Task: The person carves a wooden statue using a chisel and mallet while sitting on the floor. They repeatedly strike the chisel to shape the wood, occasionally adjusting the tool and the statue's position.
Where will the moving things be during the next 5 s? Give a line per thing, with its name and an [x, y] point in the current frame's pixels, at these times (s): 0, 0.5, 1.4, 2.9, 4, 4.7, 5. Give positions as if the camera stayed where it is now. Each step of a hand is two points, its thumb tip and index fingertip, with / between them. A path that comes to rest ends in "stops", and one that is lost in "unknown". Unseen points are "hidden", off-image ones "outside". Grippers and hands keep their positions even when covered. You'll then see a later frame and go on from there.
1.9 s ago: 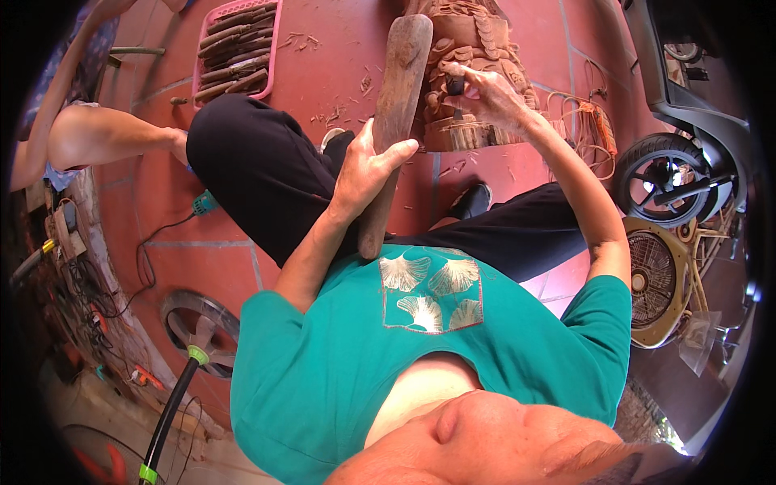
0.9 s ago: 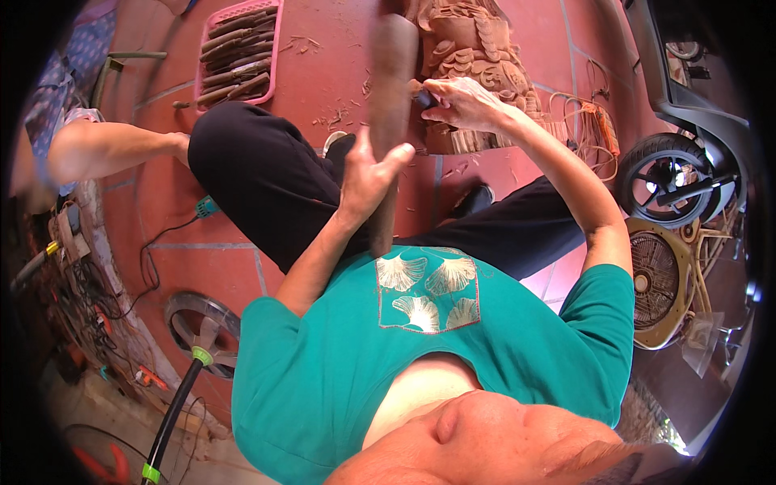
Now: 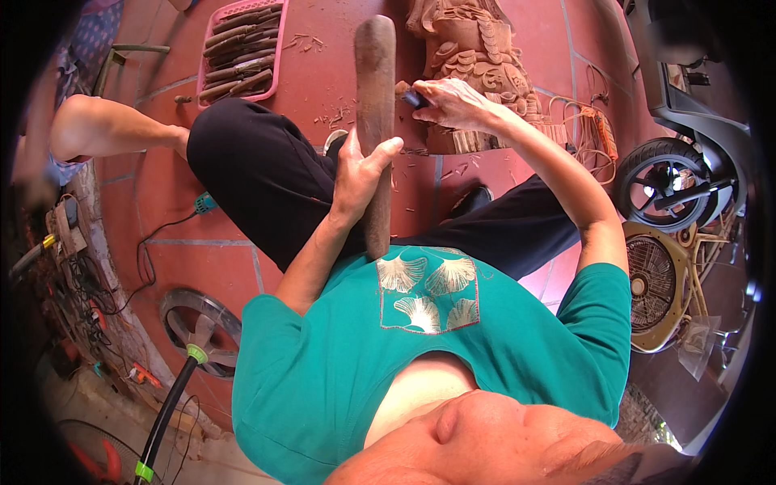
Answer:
long wooden mallet: [375, 131] [388, 141] [383, 136] [396, 141] [403, 159] [406, 160] [408, 152]
dark-handled chisel: [418, 101] [419, 106] [443, 85] [441, 98] [532, 57] [481, 59] [473, 56]
left hand: [397, 141]/[388, 132] [406, 146]/[394, 146] [402, 139]/[393, 144] [415, 148]/[408, 147] [421, 145]/[417, 152] [424, 156]/[414, 161] [426, 150]/[416, 156]
right hand: [417, 116]/[420, 96] [417, 120]/[417, 98] [435, 99]/[440, 74] [438, 115]/[439, 88] [520, 66]/[525, 42] [476, 69]/[480, 47] [468, 69]/[470, 46]

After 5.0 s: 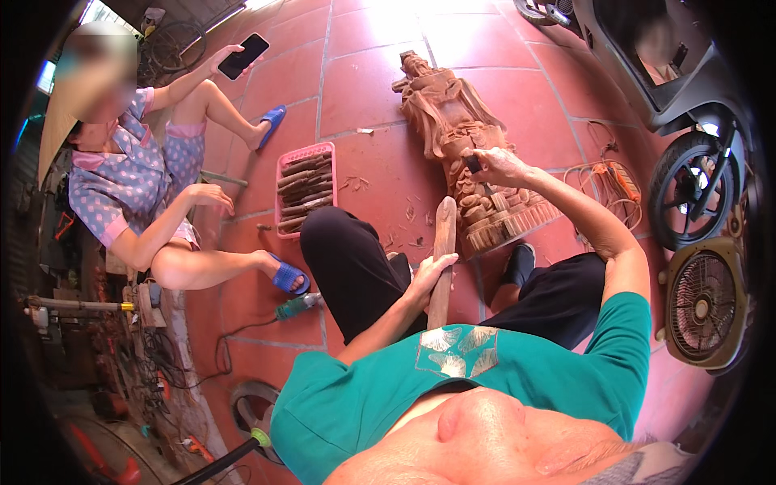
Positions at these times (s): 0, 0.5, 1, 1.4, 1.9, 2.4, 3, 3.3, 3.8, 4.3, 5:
long wooden mallet: [443, 261] [441, 259] [440, 259] [439, 259] [439, 260] [438, 260] [439, 261] [441, 259] [440, 245] [434, 267] [438, 264]
dark-handled chisel: [475, 167] [472, 170] [472, 168] [474, 167] [477, 166] [477, 166] [476, 165] [461, 156] [265, 297] [253, 322] [423, 309]
right hand: [474, 179]/[471, 159] [471, 181]/[477, 167] [469, 180]/[475, 166] [471, 179]/[476, 164] [473, 177]/[478, 163] [474, 177]/[479, 164] [473, 178]/[477, 163] [464, 168]/[460, 155] [303, 326]/[284, 313] [331, 361]/[303, 357] [475, 255]/[463, 231]

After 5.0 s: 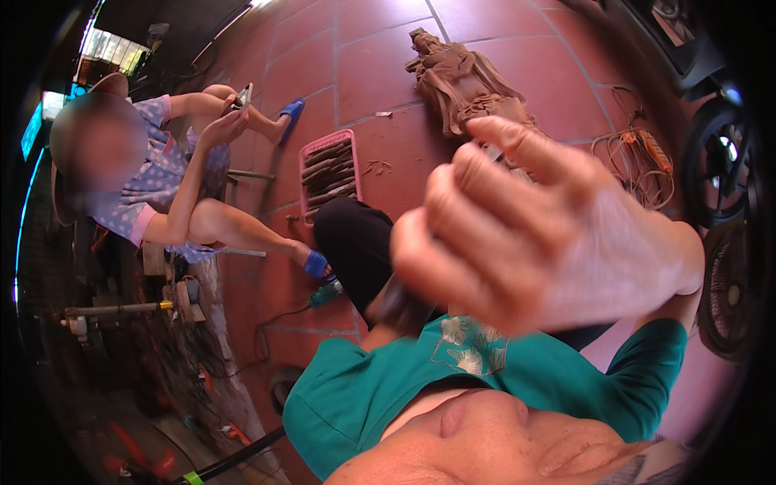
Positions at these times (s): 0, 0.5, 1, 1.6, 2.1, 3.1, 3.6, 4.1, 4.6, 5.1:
long wooden mallet: [463, 244] [465, 242] [461, 245] [475, 215] [470, 222] [429, 150] [433, 161] [448, 182] [432, 162] [437, 166]
dark-handled chisel: [400, 303] [487, 164] [489, 142] [493, 86] [466, 106] [460, 127] stops
left hand: [471, 240]/[469, 249] [479, 234]/[478, 242] [475, 234]/[474, 243] [482, 199]/[482, 208] [481, 214]/[475, 219] [453, 157]/[442, 158] [455, 165]/[445, 168] [465, 178]/[457, 182] [455, 166]/[444, 167] [458, 169]/[449, 170]
right hand: [462, 243]/[438, 220] [496, 174]/[485, 152] [498, 153]/[493, 138] [482, 98]/[487, 77] [464, 117]/[453, 97] [465, 140]/[455, 122] [465, 143]/[454, 126] [468, 138]/[457, 121] [471, 137]/[463, 120] [470, 140]/[457, 123]

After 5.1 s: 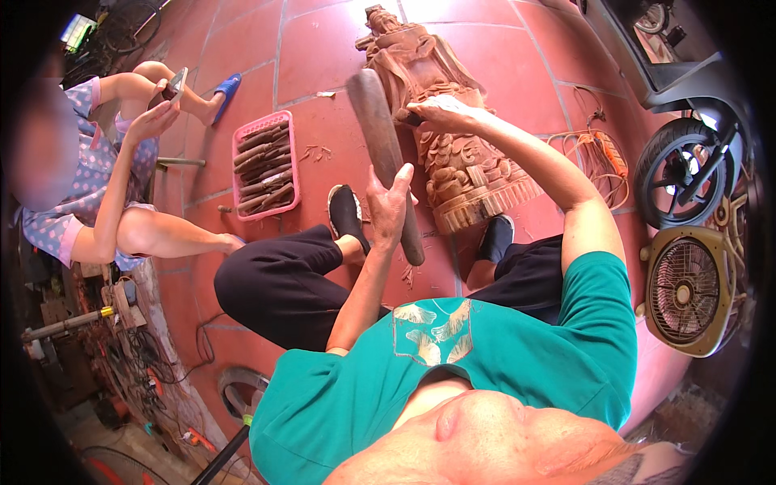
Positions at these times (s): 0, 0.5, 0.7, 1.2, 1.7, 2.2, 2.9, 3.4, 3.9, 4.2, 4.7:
long wooden mallet: [387, 161] [407, 175] [411, 176] [417, 173] [400, 182] [422, 171] [420, 142] [420, 157] [412, 157] [414, 161] [421, 162]
dark-handled chisel: [413, 118] [424, 91] [443, 17] [444, 40] [445, 62] [447, 99] [441, 107] [443, 110] [460, 102] [464, 84] [487, 94]
left hand: [410, 166]/[399, 165] [424, 170]/[418, 175] [424, 167]/[416, 173] [431, 168]/[425, 168] [412, 171]/[408, 182] [443, 170]/[434, 171] [441, 155]/[423, 150] [440, 161]/[421, 157] [431, 159]/[419, 160] [435, 160]/[422, 162] [441, 164]/[428, 165]
right hand: [422, 131]/[409, 111] [424, 102]/[426, 85] [432, 32]/[440, 11] unknown

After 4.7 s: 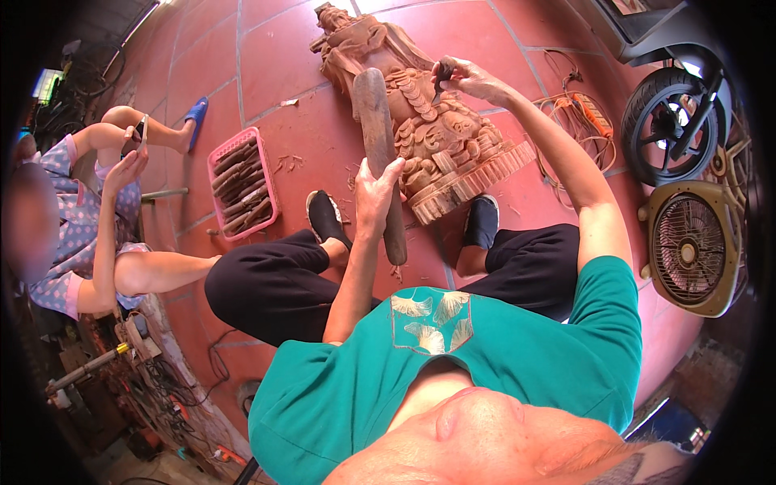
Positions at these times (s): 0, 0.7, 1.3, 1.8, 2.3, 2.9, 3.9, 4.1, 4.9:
long wooden mallet: [382, 160] [390, 160] [407, 149] [410, 162] [412, 188] stops
dark-handled chisel: [443, 75] [423, 81] [432, 84] [432, 87] [436, 79] [438, 80] [440, 81] [443, 81] [440, 90]
left hand: [401, 159]/[391, 161] [410, 162]/[398, 159] [426, 158]/[409, 146] [430, 161]/[419, 152] [425, 174]/[419, 182] stops
right hand: [439, 83]/[430, 75] [424, 89]/[409, 74] [422, 98]/[412, 81] [423, 91]/[411, 75] [431, 90]/[430, 82] [431, 91]/[426, 78] [438, 93]/[432, 83] [441, 96]/[434, 86] [441, 106]/[438, 97]

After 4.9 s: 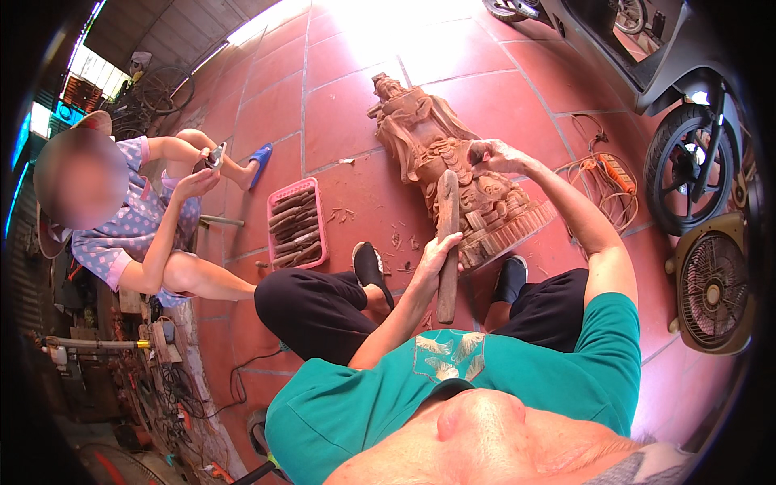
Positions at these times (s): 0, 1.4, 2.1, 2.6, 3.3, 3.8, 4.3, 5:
long wooden mallet: [447, 244] [438, 226] [445, 191] [437, 214] [457, 190] [440, 200] [440, 180] [449, 206]
left hand: [459, 234]/[454, 241] [455, 233]/[445, 226] [462, 213]/[443, 206] [454, 220]/[446, 216] [471, 201]/[446, 188] [457, 207]/[447, 199] [459, 200]/[440, 187] [463, 213]/[452, 206]

